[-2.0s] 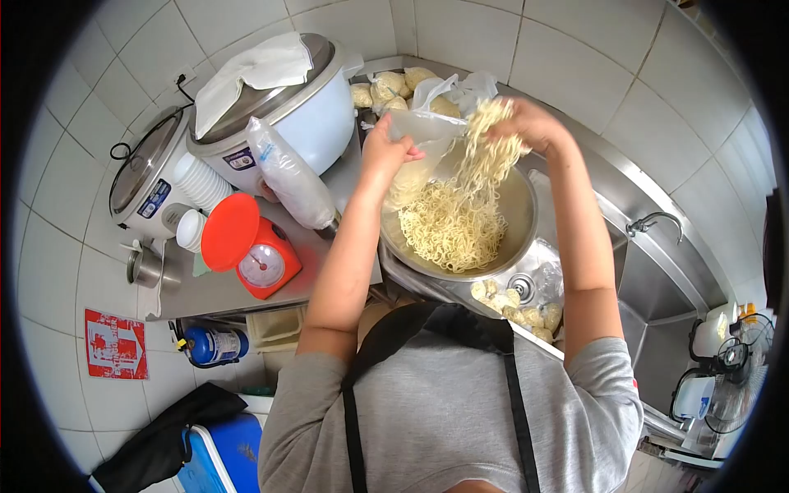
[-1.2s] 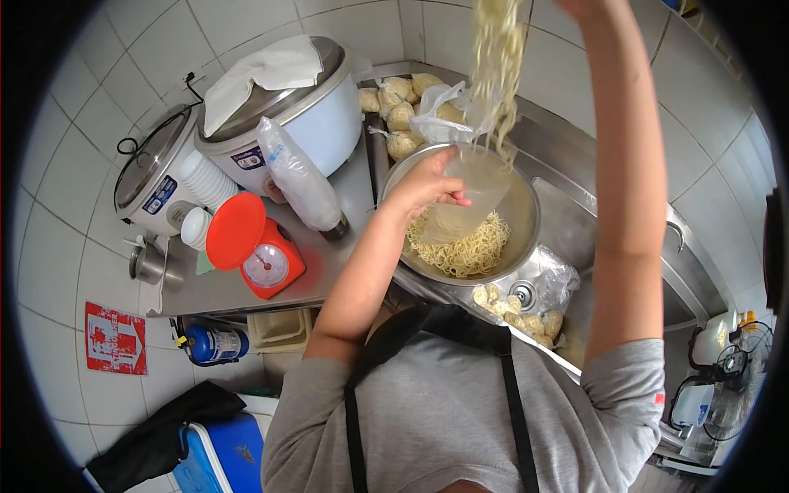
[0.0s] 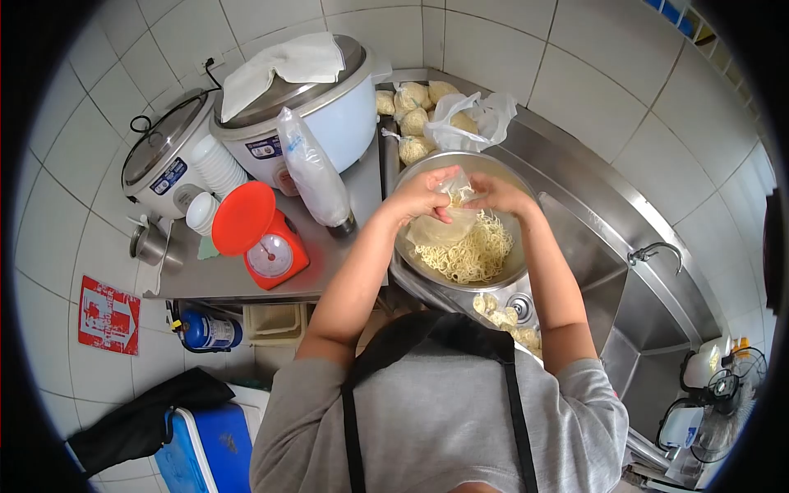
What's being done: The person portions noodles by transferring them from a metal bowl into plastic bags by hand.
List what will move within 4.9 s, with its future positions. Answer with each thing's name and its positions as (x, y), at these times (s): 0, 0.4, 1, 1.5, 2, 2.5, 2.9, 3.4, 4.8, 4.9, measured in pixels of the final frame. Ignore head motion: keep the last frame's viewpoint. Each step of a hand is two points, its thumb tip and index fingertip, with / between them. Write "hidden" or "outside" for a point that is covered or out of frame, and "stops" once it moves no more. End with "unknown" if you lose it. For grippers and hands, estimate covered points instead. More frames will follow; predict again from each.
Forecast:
clear plastic bag: (446, 214) (448, 205) (441, 198) (215, 181) (210, 188) (233, 208) (236, 209) (235, 209) (396, 208) (422, 200)
handful of yellow noodles: (444, 224) (441, 220) (438, 220) (220, 197) (212, 197) (223, 210) (226, 210) (224, 210) (405, 228) (429, 223)
left hand: (443, 200)/(451, 169) (438, 197)/(439, 165) (425, 182)/(413, 139) (168, 145)/(172, 115) (197, 182)/(182, 150) (257, 221)/(259, 190) (271, 224)/(272, 207) (257, 225)/(256, 208) (331, 171)/(379, 141) (360, 165)/(407, 137)
right hand: (470, 202)/(469, 182) (494, 116)/(491, 117) (504, 150)/(505, 120) (541, 187)/(548, 157) (538, 191)/(542, 163) (521, 197)/(522, 175) (513, 200)/(514, 179) (513, 202)/(514, 180) (439, 191)/(422, 172) (464, 182)/(457, 171)

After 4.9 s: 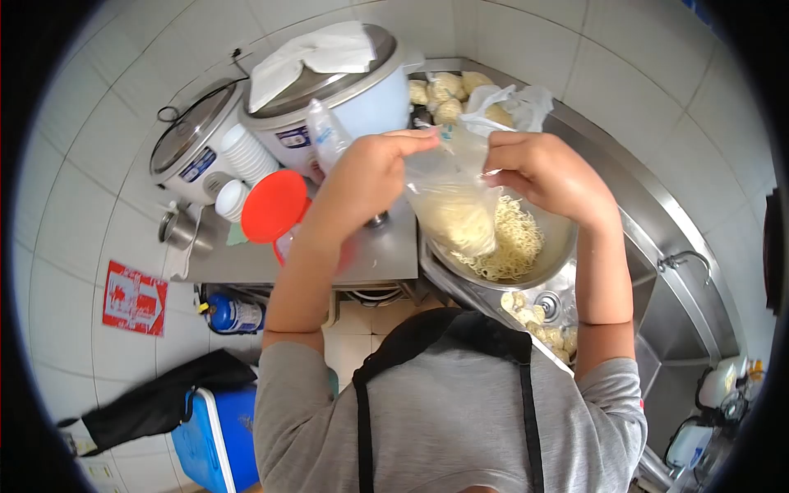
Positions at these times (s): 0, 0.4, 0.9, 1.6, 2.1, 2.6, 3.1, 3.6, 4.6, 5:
clear plastic bag: (454, 197) (503, 207) (493, 207) (520, 200) (497, 235) (488, 228) (491, 187) (476, 192) (465, 184) (480, 220)
left hand: (390, 161)/(438, 133) (477, 191)/(500, 178) (449, 169)/(455, 150) (420, 189)/(427, 178) (515, 220)/(515, 207) (512, 207)/(518, 187) (486, 147)/(496, 149) (476, 159)/(486, 157) (471, 147)/(477, 160) (505, 213)/(497, 201)
right hand: (497, 182)/(489, 170) (543, 200)/(542, 181) (492, 178)/(496, 172) (507, 162)/(518, 166) (470, 197)/(481, 192) (493, 172)/(500, 181) (491, 206)/(516, 176) (479, 183)/(498, 153) (462, 205)/(454, 185) (535, 213)/(529, 203)

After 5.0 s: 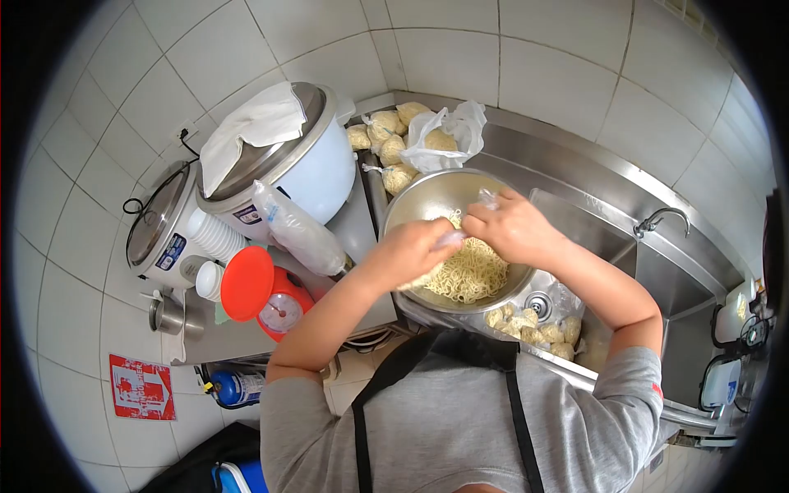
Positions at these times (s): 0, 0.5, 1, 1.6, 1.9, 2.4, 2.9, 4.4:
clear plastic bag: (434, 256) (497, 196) (470, 267) (486, 292) (458, 278) (457, 292) (470, 280) (378, 104)
left hand: (453, 246)/(444, 235) (468, 170)/(462, 179) (480, 252)/(469, 243) (473, 269)/(470, 257) (440, 237)/(443, 236) (437, 253)/(436, 255) (444, 245)/(441, 245) (344, 252)/(299, 256)
right hand: (483, 237)/(474, 229) (451, 194)/(437, 197) (489, 244)/(501, 259) (477, 271)/(482, 258) (446, 253)/(459, 245) (444, 250)/(449, 244) (433, 229)/(435, 230) (270, 215)/(261, 218)

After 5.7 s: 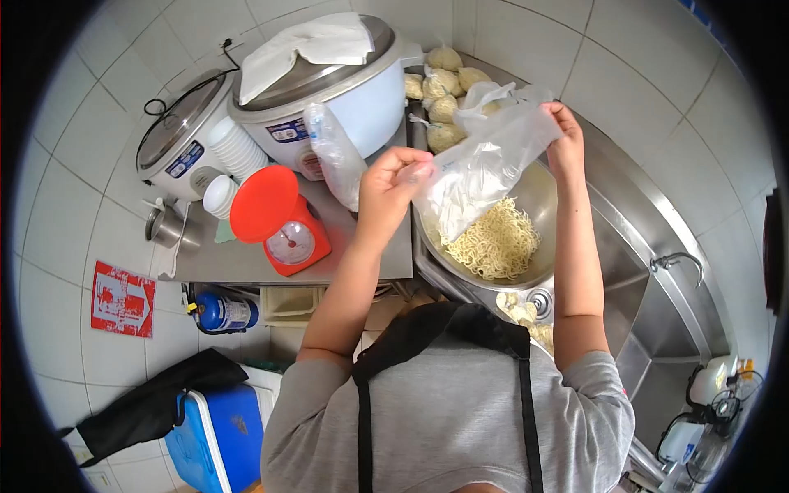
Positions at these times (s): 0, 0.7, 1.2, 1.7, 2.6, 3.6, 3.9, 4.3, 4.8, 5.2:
clear plastic bag: (483, 166) (485, 194) (476, 150) (452, 120) (456, 132) (470, 138) (494, 150) (485, 154) (484, 160) (485, 167)
handful of yellow noodles: hidden hidden (486, 228) (532, 173) (479, 219) (483, 220) (538, 197) (521, 206) (510, 218) (498, 190)
left hand: (427, 167)/(420, 145) (453, 163)/(458, 155) (447, 148)/(447, 130) (419, 111)/(410, 96) (423, 123)/(415, 111) (442, 132)/(442, 110) (465, 142)/(475, 119) (496, 191)/(513, 165) (491, 204)/(513, 177) (500, 213)/(521, 179)
right hand: (546, 110)/(542, 103) (524, 172)/(522, 173) (490, 253)/(482, 216) (540, 143)/(538, 127) (455, 227)/(445, 205) (493, 227)/(491, 197) (545, 187)/(532, 159) (532, 171)/(519, 169) (522, 185)/(510, 179) (499, 177)/(499, 172)

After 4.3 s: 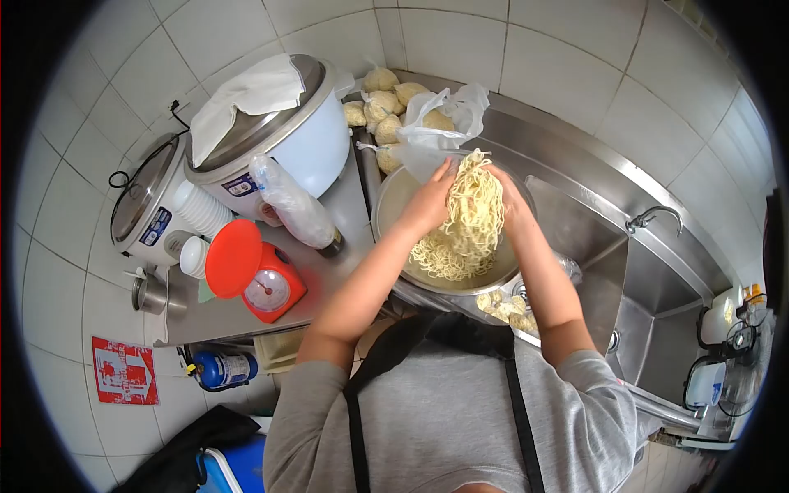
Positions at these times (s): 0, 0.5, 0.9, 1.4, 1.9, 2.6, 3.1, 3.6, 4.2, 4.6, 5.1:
clear plastic bag: (428, 166) (429, 171) (430, 179) (454, 207) (434, 184) (452, 217) (453, 196) (454, 212) (427, 204) (443, 215) (419, 206)
handful of yellow noodles: (475, 207) (468, 221) (450, 197) (459, 219) (451, 175) (454, 217) (464, 185) (454, 224) (425, 219) (442, 225) (417, 230)
left hand: (446, 199)/(458, 170) (446, 213)/(461, 181) (455, 220)/(467, 181) (453, 201)/(432, 169) (434, 165)/(419, 132) (451, 199)/(445, 169) (452, 181)/(447, 148) (441, 195)/(432, 166) (436, 185)/(427, 151) (413, 204)/(425, 189) (408, 194)/(409, 162)
right hand: (478, 170)/(464, 172) (473, 186)/(459, 184) (450, 184)/(449, 179) (468, 206)/(464, 174) (468, 170)/(457, 155) (478, 213)/(471, 174) (484, 149)/(472, 141) (487, 199)/(480, 182) (473, 135)/(463, 130) (470, 182)/(459, 176) (469, 176)/(469, 172)

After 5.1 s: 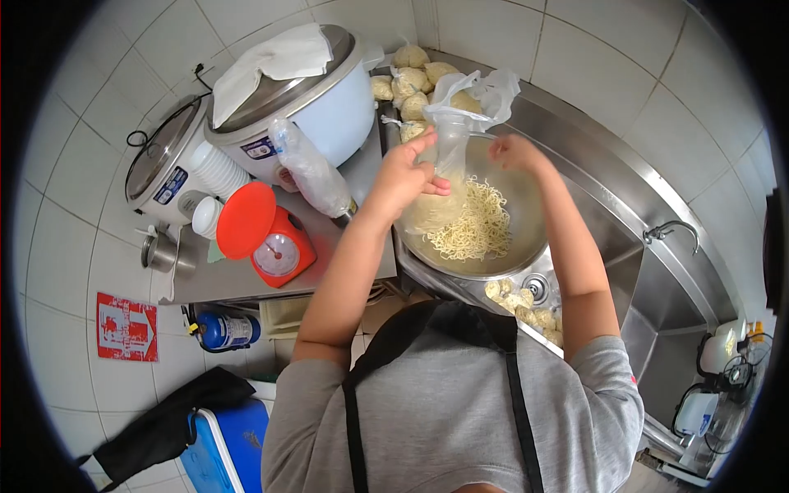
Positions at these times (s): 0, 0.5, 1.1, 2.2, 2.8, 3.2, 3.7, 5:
clear plastic bag: (438, 182) (249, 193) (210, 203) (212, 192) (443, 200) (467, 209) (451, 215) (214, 206)
handful of yellow noodles: (433, 207) (260, 224) (221, 214) (219, 206) (441, 213) (462, 229) (450, 230) (225, 222)
small bunch of yellow noodles: hidden hidden hidden (471, 180) (504, 44) (465, 19) (449, 190) hidden
left hand: (428, 169)/(432, 138) (161, 153)/(186, 118) (173, 200)/(175, 173) (175, 186)/(171, 153) (424, 184)/(428, 147) (466, 197)/(456, 162) (443, 197)/(442, 169) (168, 187)/(172, 168)
right hand: (492, 161)/(492, 157) (461, 216)/(457, 179) (467, 215)/(458, 182) (471, 172)/(472, 163) (505, 5)/outside outside (459, 177)/(440, 169) (469, 180)/(463, 164)

